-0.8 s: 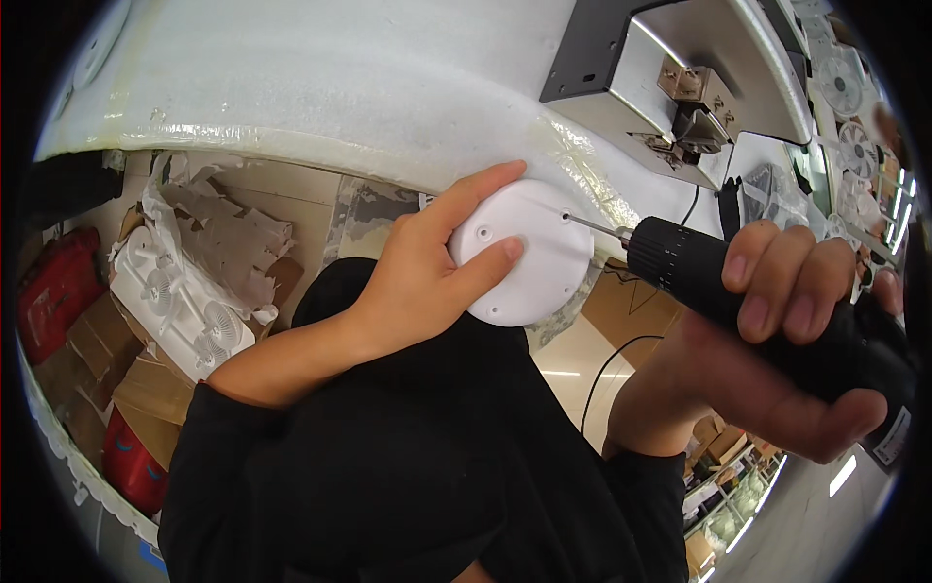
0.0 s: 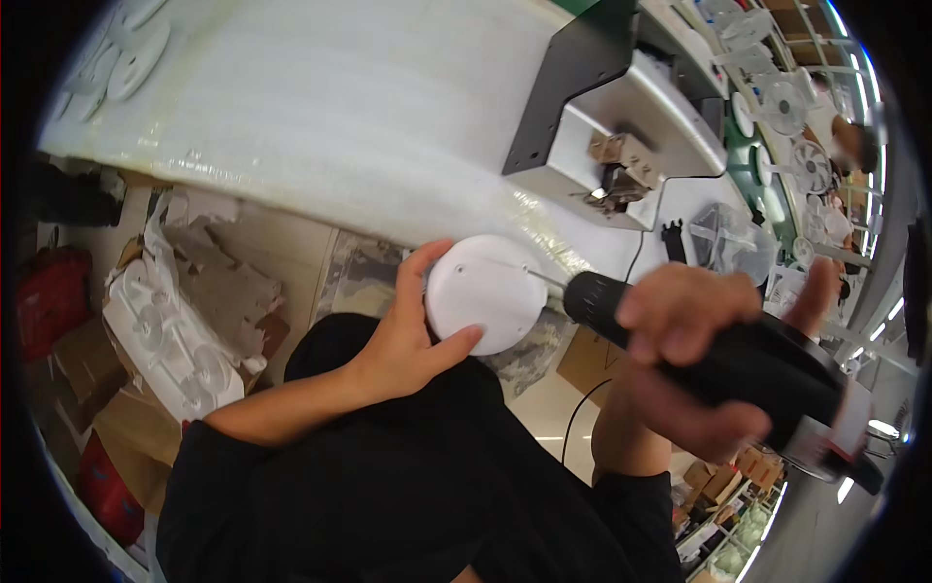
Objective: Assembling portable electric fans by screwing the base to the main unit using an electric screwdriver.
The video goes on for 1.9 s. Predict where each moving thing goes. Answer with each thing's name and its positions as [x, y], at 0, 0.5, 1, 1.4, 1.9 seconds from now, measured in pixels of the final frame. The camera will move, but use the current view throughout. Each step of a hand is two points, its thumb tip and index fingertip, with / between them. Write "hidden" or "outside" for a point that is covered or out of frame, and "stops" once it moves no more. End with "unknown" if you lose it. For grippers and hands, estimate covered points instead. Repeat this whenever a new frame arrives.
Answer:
white round fan base: [486, 294] [483, 284] [480, 283] [475, 284] [471, 283]
black electric screwdriver: [714, 360] [777, 289] [847, 294] [843, 300] [768, 271]
left hand: [470, 334]/[443, 241] [465, 298]/[452, 227] [469, 302]/[461, 226] [460, 304]/[437, 223] [457, 306]/[441, 228]
right hand: [766, 471]/[829, 287] [856, 375]/[861, 243] unknown

